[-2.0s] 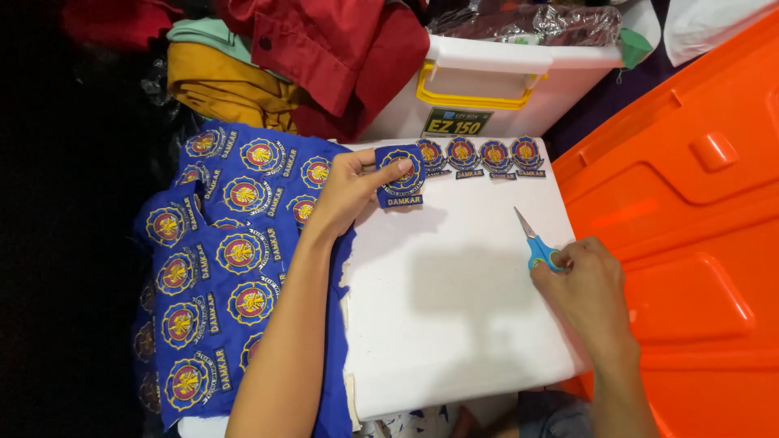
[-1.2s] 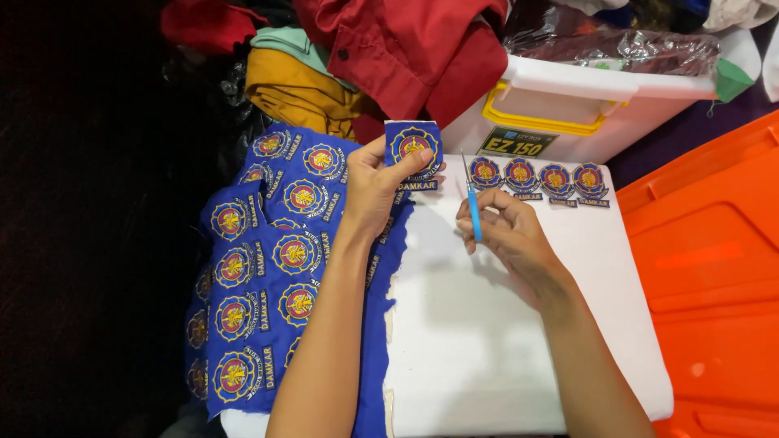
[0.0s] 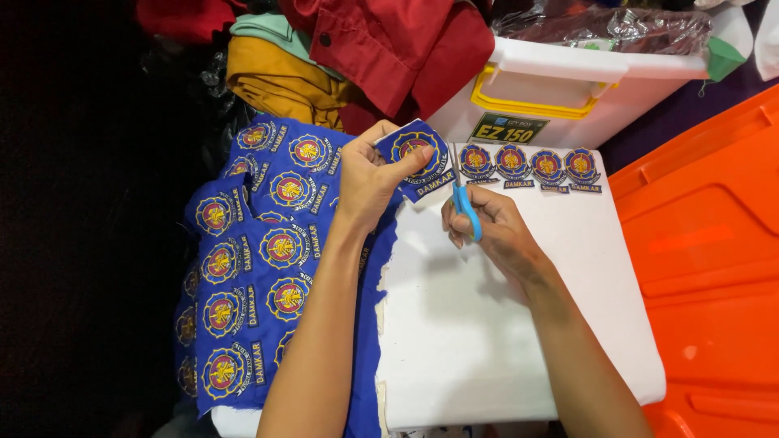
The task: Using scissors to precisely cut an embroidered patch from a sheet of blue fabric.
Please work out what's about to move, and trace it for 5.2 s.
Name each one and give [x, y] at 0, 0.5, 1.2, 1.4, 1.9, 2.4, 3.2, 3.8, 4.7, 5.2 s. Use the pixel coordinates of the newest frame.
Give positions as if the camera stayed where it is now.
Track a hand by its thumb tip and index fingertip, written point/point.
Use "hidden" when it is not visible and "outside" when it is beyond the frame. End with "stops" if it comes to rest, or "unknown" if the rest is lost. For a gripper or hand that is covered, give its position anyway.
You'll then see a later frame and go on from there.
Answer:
blue-handled scissors: [460, 191] [461, 194] [460, 194] [460, 195] [457, 203] [459, 204] [455, 207] [450, 214] stops
left hand: [431, 151]/[416, 144] [434, 154]/[417, 147] [436, 158]/[417, 152] [436, 159]/[419, 152] [438, 165]/[428, 142] [438, 167]/[423, 135] [437, 156]/[425, 125] [436, 159]/[430, 129] [435, 158]/[424, 138] [436, 160]/[427, 141]
right hand: [452, 219]/[452, 220] [454, 220]/[458, 222] [451, 220]/[458, 220] [452, 223]/[461, 222] [453, 234]/[465, 233] [457, 238]/[466, 234] [454, 240]/[466, 239] [452, 249]/[467, 246] stops

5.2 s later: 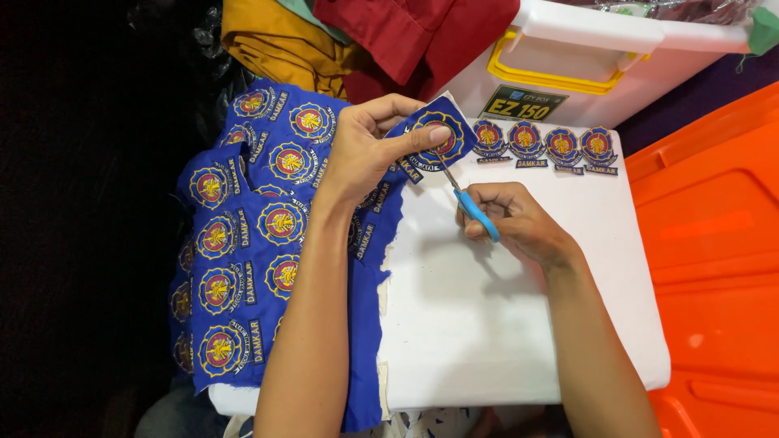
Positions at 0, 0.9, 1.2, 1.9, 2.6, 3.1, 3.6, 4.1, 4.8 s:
blue-handled scissors: [461, 193] [458, 201] [457, 203] [456, 206] [459, 205] [464, 184] [468, 181] stops
embroidered patch on blue fabric square: [433, 136] [436, 147] [434, 148] [435, 152] [436, 148] [434, 135] stops
left hand: [448, 133]/[439, 112] [450, 143]/[446, 115] [452, 147]/[447, 118] [453, 151]/[450, 122] [452, 146]/[448, 118] [443, 126]/[432, 109] [441, 123]/[428, 111] stops
right hand: [463, 232]/[473, 228] [462, 234]/[470, 234] [464, 237]/[471, 234] [463, 242]/[469, 236] [465, 238]/[468, 235] [462, 221]/[469, 218] [464, 214]/[471, 215] stops

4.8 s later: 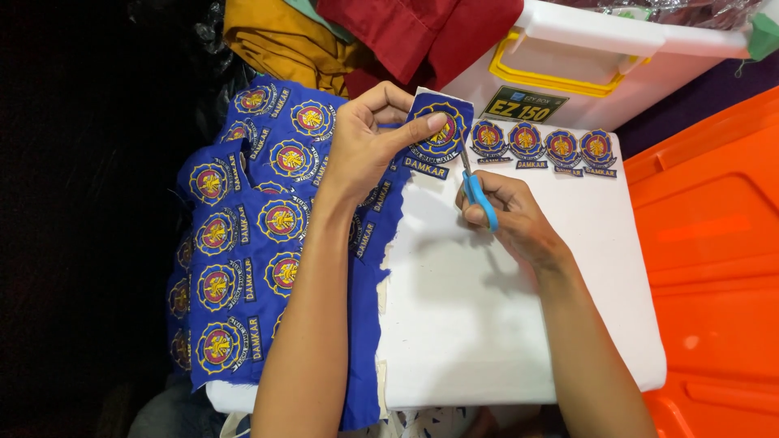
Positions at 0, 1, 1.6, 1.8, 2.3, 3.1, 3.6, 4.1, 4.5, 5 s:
embroidered patch on blue fabric square: [437, 133] [437, 133] [436, 133] [437, 133] [437, 134] [437, 134] [441, 127] [448, 117] [456, 122] [450, 131]
left hand: [441, 120]/[428, 109] [440, 120]/[425, 111] [437, 119]/[423, 111] [436, 118]/[422, 111] [435, 118]/[420, 112] [437, 118]/[420, 112] [457, 147]/[443, 113] [450, 144]/[439, 99] [453, 142]/[450, 110] [444, 137]/[451, 132]

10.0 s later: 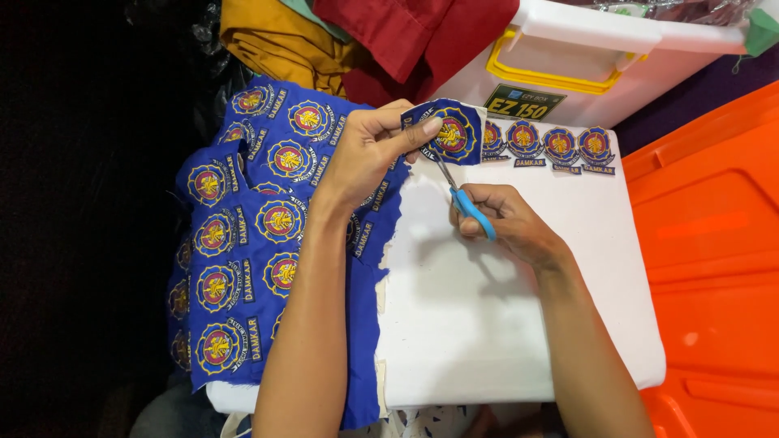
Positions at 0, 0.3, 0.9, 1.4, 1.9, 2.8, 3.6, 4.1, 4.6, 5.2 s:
blue-handled scissors: [456, 192] [465, 184] [475, 185] [478, 183] [471, 180] [474, 175] stops
left hand: [434, 128]/[435, 135] [441, 130]/[438, 130] [450, 136]/[444, 124] [454, 146]/[445, 125] [449, 147]/[440, 122] [455, 151]/[450, 110] [449, 149]/[438, 118] [450, 147]/[440, 117] [456, 148]/[448, 110] [456, 148]/[446, 114]
right hand: [457, 224]/[464, 225] [460, 218]/[470, 217] [489, 217]/[470, 228] [499, 216]/[472, 230] [476, 216]/[465, 222] [465, 205]/[470, 209] [456, 206]/[478, 206] [457, 205]/[475, 209] [456, 202]/[466, 205] [453, 196]/[465, 201]

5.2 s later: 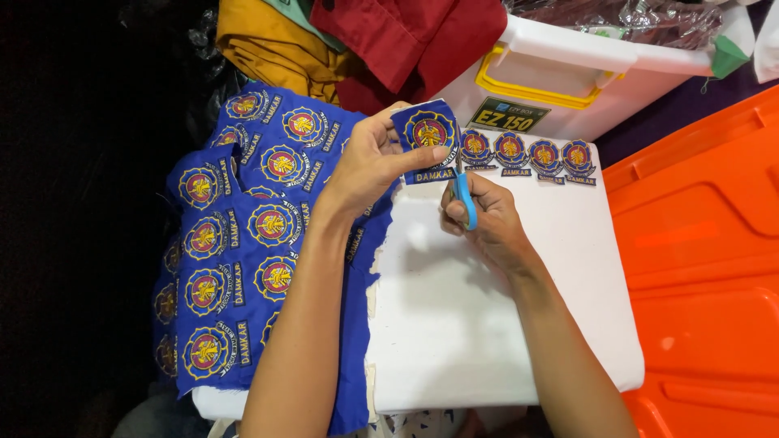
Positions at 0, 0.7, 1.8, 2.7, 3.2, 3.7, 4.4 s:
blue-handled scissors: [460, 178] [459, 176] [449, 192] [445, 200] [442, 203] stops
embroidered patch on blue fabric square: [427, 141] [427, 136] [450, 135] [448, 153] [445, 159] [443, 164] [444, 166]
left hand: [447, 156]/[438, 123] [445, 153]/[436, 116] [437, 130]/[432, 109] [437, 141]/[433, 124] [436, 146]/[433, 131] [434, 149]/[434, 131] [431, 152]/[432, 132]
right hand: [444, 202]/[455, 207] [445, 202]/[457, 211] [442, 224]/[459, 226] [446, 232]/[455, 231] stops

